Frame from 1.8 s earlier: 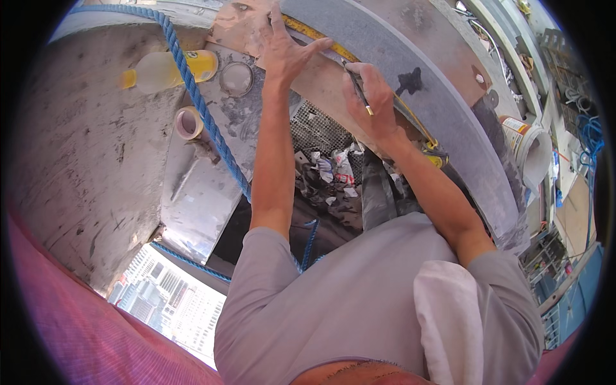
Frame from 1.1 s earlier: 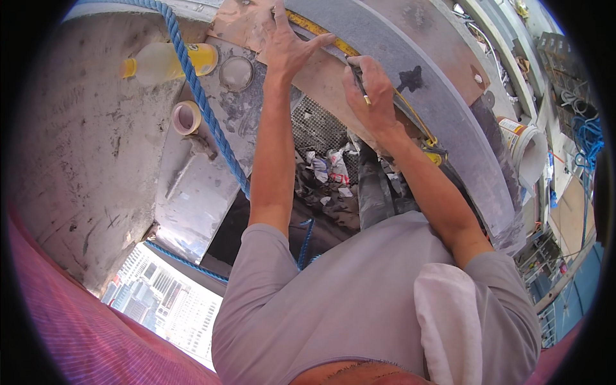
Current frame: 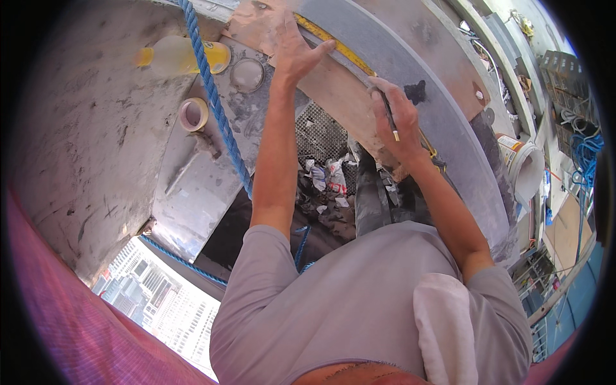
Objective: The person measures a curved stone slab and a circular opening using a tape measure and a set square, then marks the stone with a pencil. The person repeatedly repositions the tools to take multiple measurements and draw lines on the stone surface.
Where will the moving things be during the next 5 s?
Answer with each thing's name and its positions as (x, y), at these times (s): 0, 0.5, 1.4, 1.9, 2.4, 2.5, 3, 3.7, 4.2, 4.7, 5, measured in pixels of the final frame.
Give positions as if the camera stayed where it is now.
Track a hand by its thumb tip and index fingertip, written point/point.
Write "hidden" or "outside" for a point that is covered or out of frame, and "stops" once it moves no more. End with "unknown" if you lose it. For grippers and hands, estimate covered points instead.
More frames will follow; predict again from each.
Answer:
yellow tape measure: (437, 164) (431, 159) (466, 202) (487, 208) (500, 211) stops
black pencil: (389, 115) (435, 158) (467, 190) (495, 209) hidden hidden hidden hidden hidden hidden (509, 183)
metal L-shaped set square: hidden hidden hidden hidden hidden hidden (535, 218) (505, 134) (466, 138) (452, 153) (455, 115)
left hand: (327, 38)/(290, 9) (322, 37)/(290, 10) (421, 105)/(411, 76) (457, 187)/(470, 177) (436, 171)/(447, 164) (439, 171)/(450, 164) (440, 157)/(450, 151) (454, 144)/(472, 104) (431, 158)/(399, 114) (423, 158)/(411, 121) (430, 104)/(419, 71)
right hand: (373, 102)/(374, 85) (425, 154)/(432, 140) (455, 188)/(464, 170) (496, 200)/(502, 197) (530, 201)/(522, 199) (529, 200)/(523, 201) (551, 243)/(549, 242) (585, 164)/(582, 158) (554, 124)/(548, 118) (515, 157)/(510, 152) (518, 171)/(503, 161)

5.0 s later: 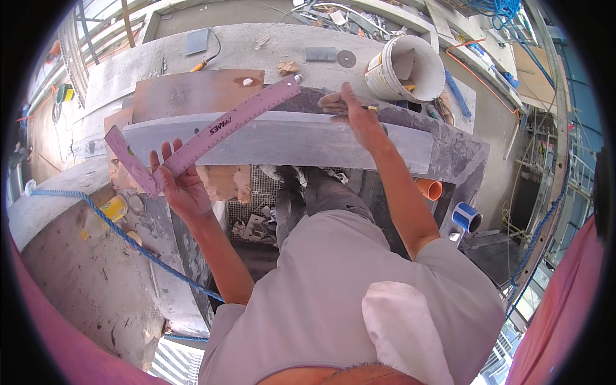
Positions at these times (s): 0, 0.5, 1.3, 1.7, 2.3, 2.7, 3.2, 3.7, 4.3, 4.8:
black pencil: (348, 107) hidden hidden hidden hidden (150, 128) (183, 55) (156, 153) (193, 86) (225, 45)
metal L-shaped set square: (207, 138) (167, 255) (154, 224) (161, 208) (182, 225) (182, 218) (166, 224) (191, 219) (176, 222) (155, 187)
crumpled brown paper scrap: (288, 67) (285, 67) (261, 16) (133, 88) (133, 165) (143, 157) (166, 86) (138, 146) (229, 37) hidden
left hand: (161, 171)/(157, 152) (118, 248)/(116, 238) (123, 214)/(135, 202) (125, 177)/(139, 159) (138, 189)/(152, 178) (141, 189)/(153, 177) (125, 199)/(136, 188) (144, 167)/(156, 159) (128, 181)/(139, 173) (163, 184)/(143, 173)
right hand: (339, 90)/(325, 98) (295, 70)/(290, 68) (263, 15)/(268, 15) (143, 93)/(144, 81) (144, 173)/(145, 145) (153, 161)/(145, 134) (170, 94)/(177, 78) (161, 149)/(151, 143) (228, 31)/(220, 29) (216, 63)/(217, 67)

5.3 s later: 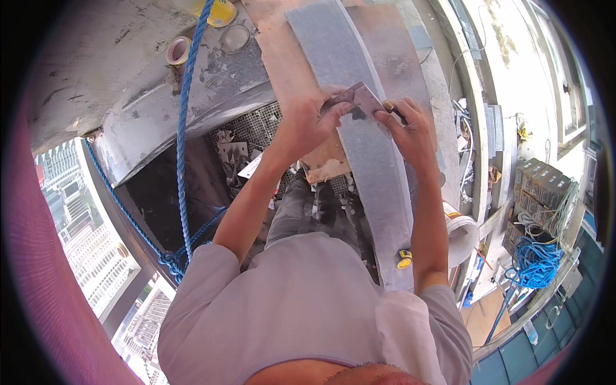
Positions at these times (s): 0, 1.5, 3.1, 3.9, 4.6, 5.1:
black pencil: (397, 113) (394, 78) (395, 81) (400, 76) (339, 47) (355, 39)
metal L-shaped set square: (346, 99) (324, 73) (324, 74) (325, 74) (308, 79) (316, 74)
left hand: (348, 111)/(348, 93) (344, 89)/(347, 72) stops
right hand: (379, 115)/(384, 104) (377, 82)/(388, 68) (378, 83)/(389, 68) (393, 72)/(401, 62) (326, 46)/(332, 51) (339, 40)/(344, 42)

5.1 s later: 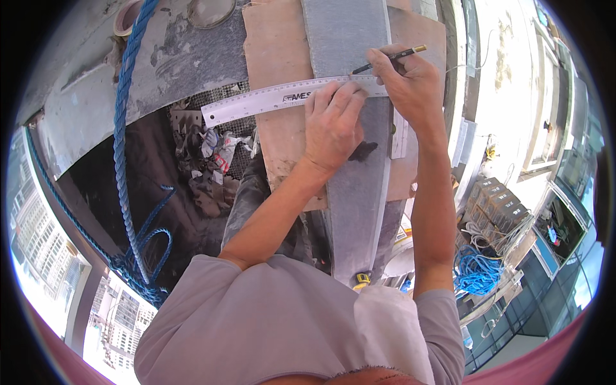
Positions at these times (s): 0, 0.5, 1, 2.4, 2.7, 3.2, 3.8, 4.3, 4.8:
yellow tape measure: (362, 280) (362, 280) (362, 280) (362, 280) (362, 281) (291, 246) (197, 209) (190, 242) (153, 249)
black pencil: (390, 59) (465, 86) (424, 110) (400, 233) (363, 238) (306, 242) (194, 197) (181, 235) (147, 244)
metal L-shaped set square: (318, 89) (330, 85) (351, 77) (437, 74) (437, 74) (437, 74) hidden hidden hidden
left hand: (350, 111)/(362, 92) (349, 106)/(363, 90) (337, 143)/(357, 124) (286, 206)/(298, 206) (305, 220)/(317, 221) (266, 223)/(273, 219) (190, 237)/(191, 232) (169, 289)/(165, 284) (137, 277)/(132, 270)
right hand: (369, 53)/(370, 55) (450, 74)/(447, 84) (405, 113)/(416, 120) (391, 240)/(394, 233) (354, 276)/(373, 274) (288, 255)/(295, 227) (192, 206)/(193, 197) (186, 240)/(188, 236) (138, 250)/(130, 240)

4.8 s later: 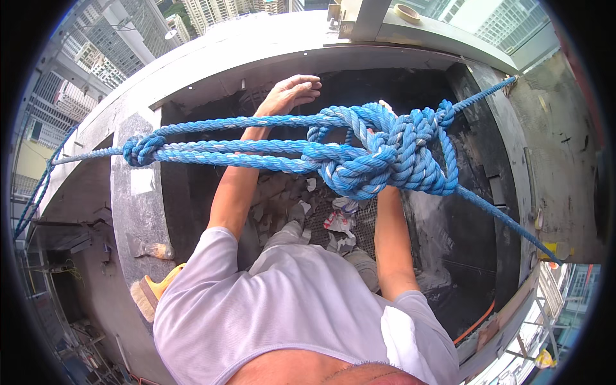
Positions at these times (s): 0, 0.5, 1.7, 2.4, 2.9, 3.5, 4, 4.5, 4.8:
yellow tape measure: (385, 166) (360, 92) (356, 95) (282, 117) (237, 127) (198, 122) (195, 115) (196, 117) (199, 112)
black pencil: (399, 162) (373, 93) (427, 104) (428, 84) (420, 91) (418, 75) (414, 71) hidden hidden
left hand: (308, 84)/(316, 80) (353, 89)/(359, 87) (355, 104)/(359, 90) (283, 122)/(278, 118) (237, 129)/(233, 127) (197, 123)/(195, 120) (192, 120)/(190, 117) (201, 116)/(197, 113) (203, 108)/(199, 106)
right hand: (367, 124)/(378, 117) (346, 101)/(362, 84) (419, 113)/(411, 111) (417, 87)/(416, 92) (411, 88)/(408, 94) (404, 73)/(405, 77) (402, 69)/(402, 72) stops

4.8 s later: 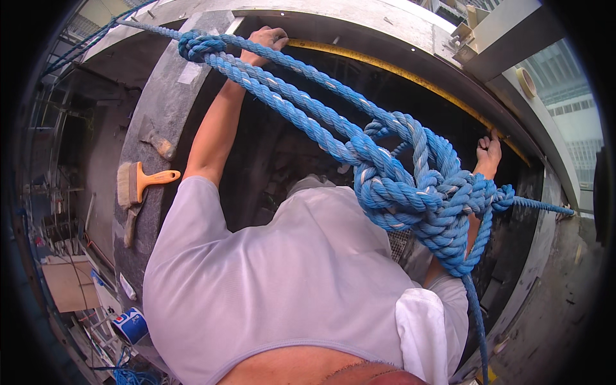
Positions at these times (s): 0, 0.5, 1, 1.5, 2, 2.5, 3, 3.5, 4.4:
yellow tape measure: (280, 40) (282, 40) (283, 40) (284, 40) (284, 40) (285, 39) (285, 39) (291, 54) (425, 260)
black pencil: hidden hidden hidden hidden hidden hidden hidden (496, 144) (421, 280)
left hand: (286, 39)/(283, 36) (287, 39)/(286, 36) (287, 39)/(286, 36) (288, 38)/(286, 35) (287, 37)/(286, 35) (288, 37)/(287, 35) (288, 37)/(287, 35) (300, 57)/(293, 49) (306, 141)/(305, 139)
right hand: (493, 130)/(491, 127) (493, 129)/(491, 126) (494, 128)/(493, 126) (495, 129)/(492, 127) (495, 129)/(492, 127) (495, 129)/(492, 126) (494, 129)/(491, 127) (484, 134)/(482, 137) (423, 276)/(421, 273)

